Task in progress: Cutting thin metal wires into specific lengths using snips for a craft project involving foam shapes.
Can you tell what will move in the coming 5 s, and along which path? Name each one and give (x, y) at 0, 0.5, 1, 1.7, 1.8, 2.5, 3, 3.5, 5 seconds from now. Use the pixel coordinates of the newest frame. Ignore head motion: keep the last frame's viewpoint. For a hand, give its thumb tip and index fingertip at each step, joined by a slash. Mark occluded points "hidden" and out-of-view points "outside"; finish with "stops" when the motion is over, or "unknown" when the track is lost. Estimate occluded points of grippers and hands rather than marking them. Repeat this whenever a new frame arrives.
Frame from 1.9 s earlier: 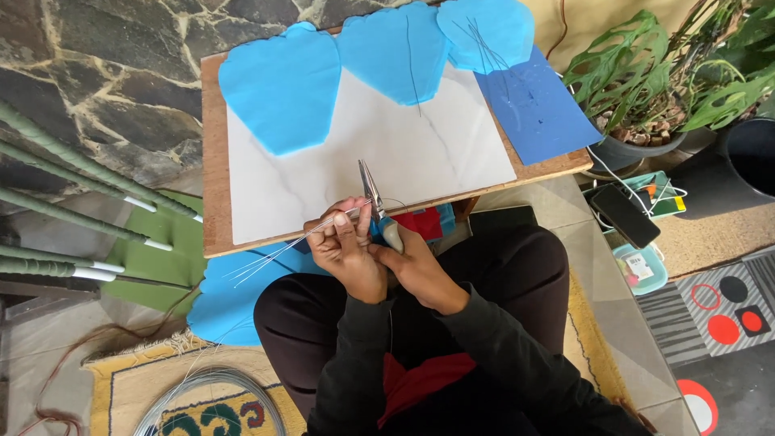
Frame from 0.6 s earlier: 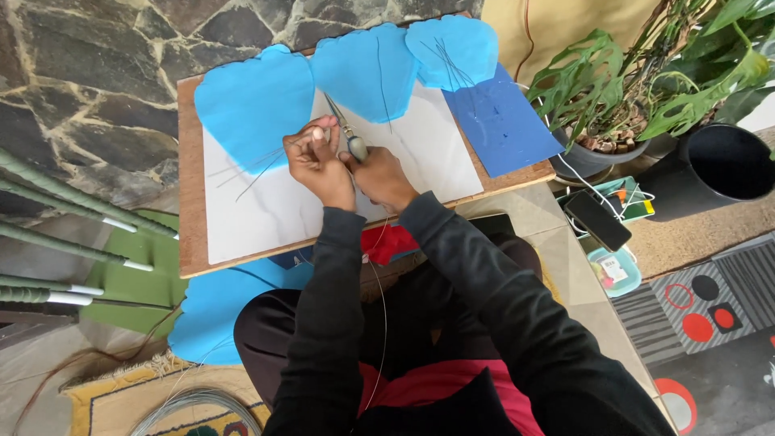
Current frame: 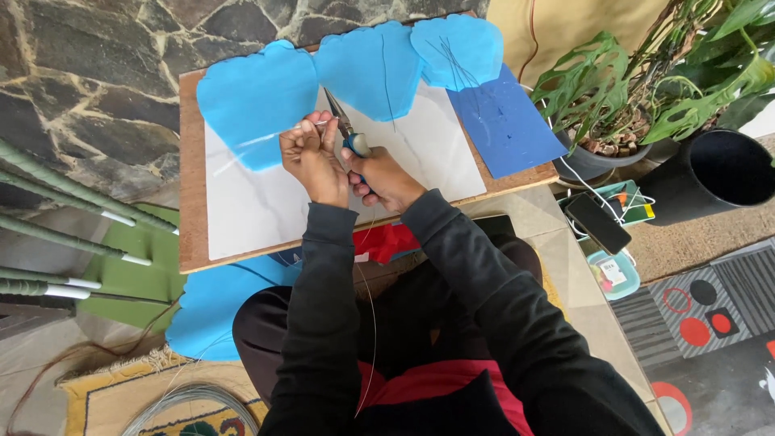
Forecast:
blue-handled needle-nose pliers: (350, 136) (357, 131) (360, 146) (418, 160) stops
bunch of short thin wires: (279, 137) (321, 121) (329, 111) (349, 149) (351, 149) (376, 169) (392, 177) (409, 165) (493, 91)
long thin wire strand: (372, 303) (373, 293) (365, 304) (340, 310) (339, 314) (349, 317) (355, 318) (364, 320) (340, 316)
left hand: (302, 121)/(302, 132) (355, 157)/(346, 149) (359, 148)/(357, 141) (357, 175)/(357, 172) (358, 181)/(358, 178) (382, 209)/(384, 207) (398, 226)/(398, 226) (409, 244)/(415, 227) (377, 227)/(384, 226)
right hand: (343, 151)/(348, 173) (351, 132)/(360, 162) (340, 161)/(352, 177) (421, 179)/(419, 149) (420, 177)/(419, 147) (403, 159)/(391, 166) (389, 164)/(386, 169) (407, 113)/(402, 118) (491, 44)/(473, 40)

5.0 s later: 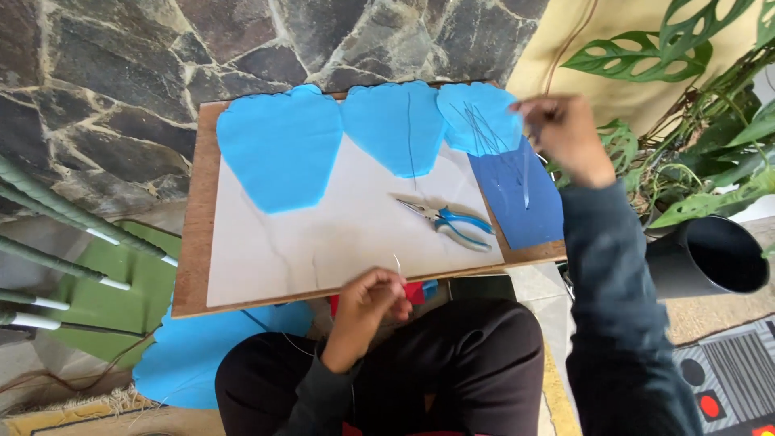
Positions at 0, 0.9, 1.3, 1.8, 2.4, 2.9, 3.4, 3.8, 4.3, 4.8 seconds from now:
bunch of short thin wires: (526, 163) (408, 283) (417, 296) (421, 314) (423, 315) (425, 311) (418, 297) (423, 301) (426, 301) (426, 295)
long thin wire strand: (352, 381) (332, 359) (331, 359) (336, 361) (333, 354) (345, 346) (338, 347) (337, 347) (340, 345) (370, 396)
left hand: (400, 287)/(406, 286) (400, 291)/(409, 283) (412, 309)/(422, 307) (421, 326)/(428, 331) (422, 326)/(429, 328) (420, 322)/(429, 324) (416, 305)/(420, 299) (421, 309)/(428, 307) (423, 310)/(432, 311) (414, 340)/(418, 325)
right hand: (528, 120)/(511, 114) (416, 280)/(413, 273) (427, 284)/(414, 288) (429, 304)/(425, 299) (428, 304)/(425, 301) (430, 303)/(431, 299) (427, 296)/(426, 286) (427, 293)/(425, 286) (424, 293)/(423, 288) (430, 239)/(432, 244)

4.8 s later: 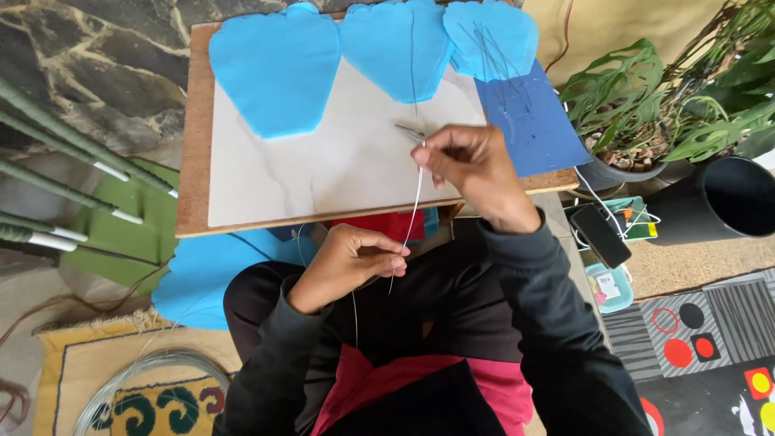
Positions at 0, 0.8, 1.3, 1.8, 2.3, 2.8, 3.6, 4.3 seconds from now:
blue-handled needle-nose pliers: (418, 136) (418, 136) (418, 136) (418, 136) (418, 136) (455, 156) (398, 94) (355, 142)
bunch of short thin wires: (413, 216) (392, 119) (341, 84) (339, 72) (355, 71) (355, 61) (304, 92) (263, 118)
long thin wire strand: (355, 309) (380, 293) (394, 294) (389, 284) (407, 275) (432, 260) (365, 186) (364, 246)
left hand: (401, 261)/(406, 249) (406, 182)/(415, 176) (365, 125)/(370, 126) (363, 109)/(366, 112) (372, 101)/(374, 102) (373, 85)/(371, 86) outside (291, 106)/(293, 107)
right hand: (417, 155)/(419, 160) (450, 98)/(433, 71) (395, 191)/(403, 162) (408, 178)/(400, 154) (412, 166)/(410, 148) (452, 197)/(462, 169) (404, 152)/(402, 127) (372, 202)/(361, 169)

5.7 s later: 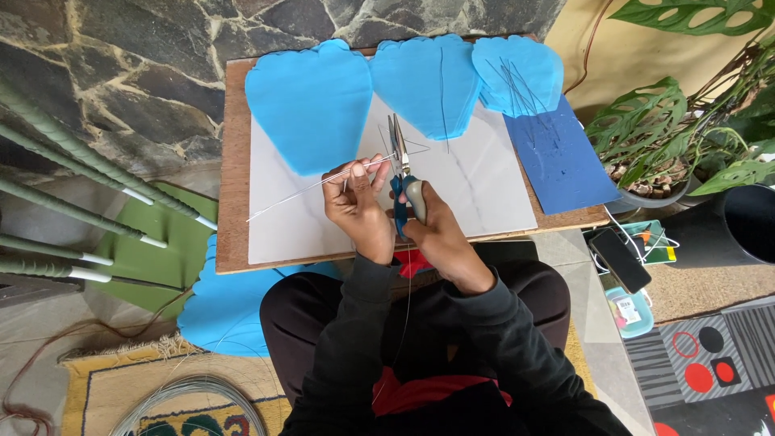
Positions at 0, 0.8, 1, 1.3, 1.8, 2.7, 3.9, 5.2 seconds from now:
blue-handled needle-nose pliers: (403, 179) (405, 181) (407, 180) (406, 171) (407, 165) (402, 159) (427, 148) (481, 180)
bunch of short thin wires: (327, 180) (330, 181) (330, 182) (331, 183) (330, 182) (332, 172) (356, 121) (360, 101)
long thin wire strand: (409, 297) (411, 298) (408, 303) (400, 302) hidden hidden (416, 289) (397, 272)
left hand: (356, 168)/(357, 165) (357, 168)/(359, 167) (358, 168)/(360, 167) (358, 163)/(360, 163) (362, 157)/(364, 156) (357, 150)/(363, 153) (404, 143)/(404, 147) (384, 130)/(382, 132)
right hand: (403, 227)/(417, 178) (412, 227)/(410, 185) (400, 210)/(407, 195) (392, 189)/(400, 197) (392, 181)/(404, 188) (396, 179)/(402, 183) (419, 160)/(417, 179) (470, 199)/(491, 189)

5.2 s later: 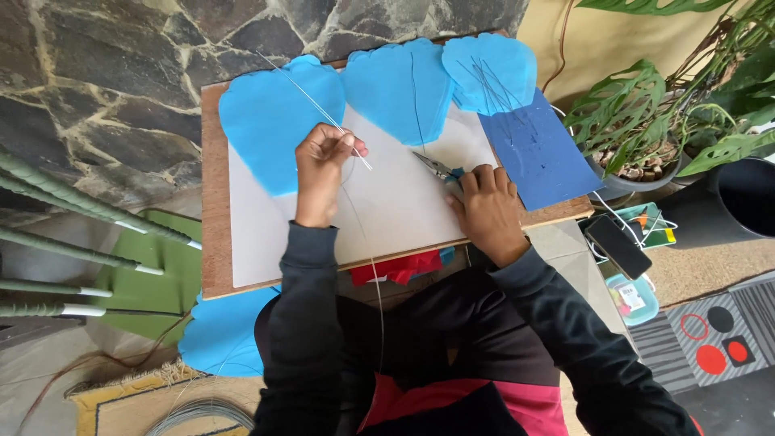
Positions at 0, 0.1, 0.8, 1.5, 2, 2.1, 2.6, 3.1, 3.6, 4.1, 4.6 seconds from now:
bunch of short thin wires: (321, 111) (317, 108) (384, 135) (385, 124) (416, 166) (418, 167) (421, 177) (418, 174) (525, 13) (484, 81) (418, 180)
long thin wire strand: (375, 276) (369, 279) (387, 285) (391, 292) (369, 306) (368, 307) (369, 312) (359, 312) (355, 312) (364, 309) (363, 310)
left hand: (349, 137)/(346, 140) (343, 137)/(341, 138) (400, 171)/(399, 167) (397, 167)/(396, 164) (408, 206)/(412, 209) (407, 212)/(414, 210) (411, 217)/(418, 216) (413, 221)/(418, 222) (410, 227)/(415, 221) (417, 224)/(423, 225) (406, 219)/(413, 220)
right hand: (446, 197)/(465, 185) (446, 199)/(467, 187) (399, 166)/(398, 158) (417, 130)/(417, 139) (420, 127)/(421, 136) (427, 122)/(426, 130) (431, 125)/(430, 130) (434, 127)/(427, 132) outside (477, 79)/(475, 71) (426, 155)/(420, 144)

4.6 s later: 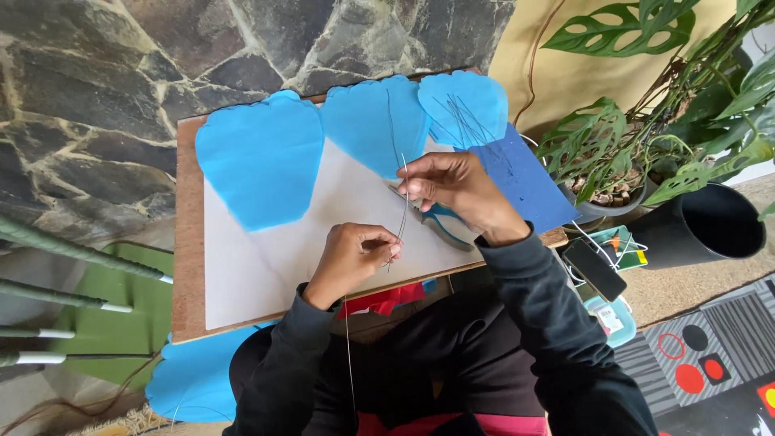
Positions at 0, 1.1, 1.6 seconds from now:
right hand: (409, 188)/(403, 177) (410, 177)/(408, 169) (418, 172)/(416, 165)

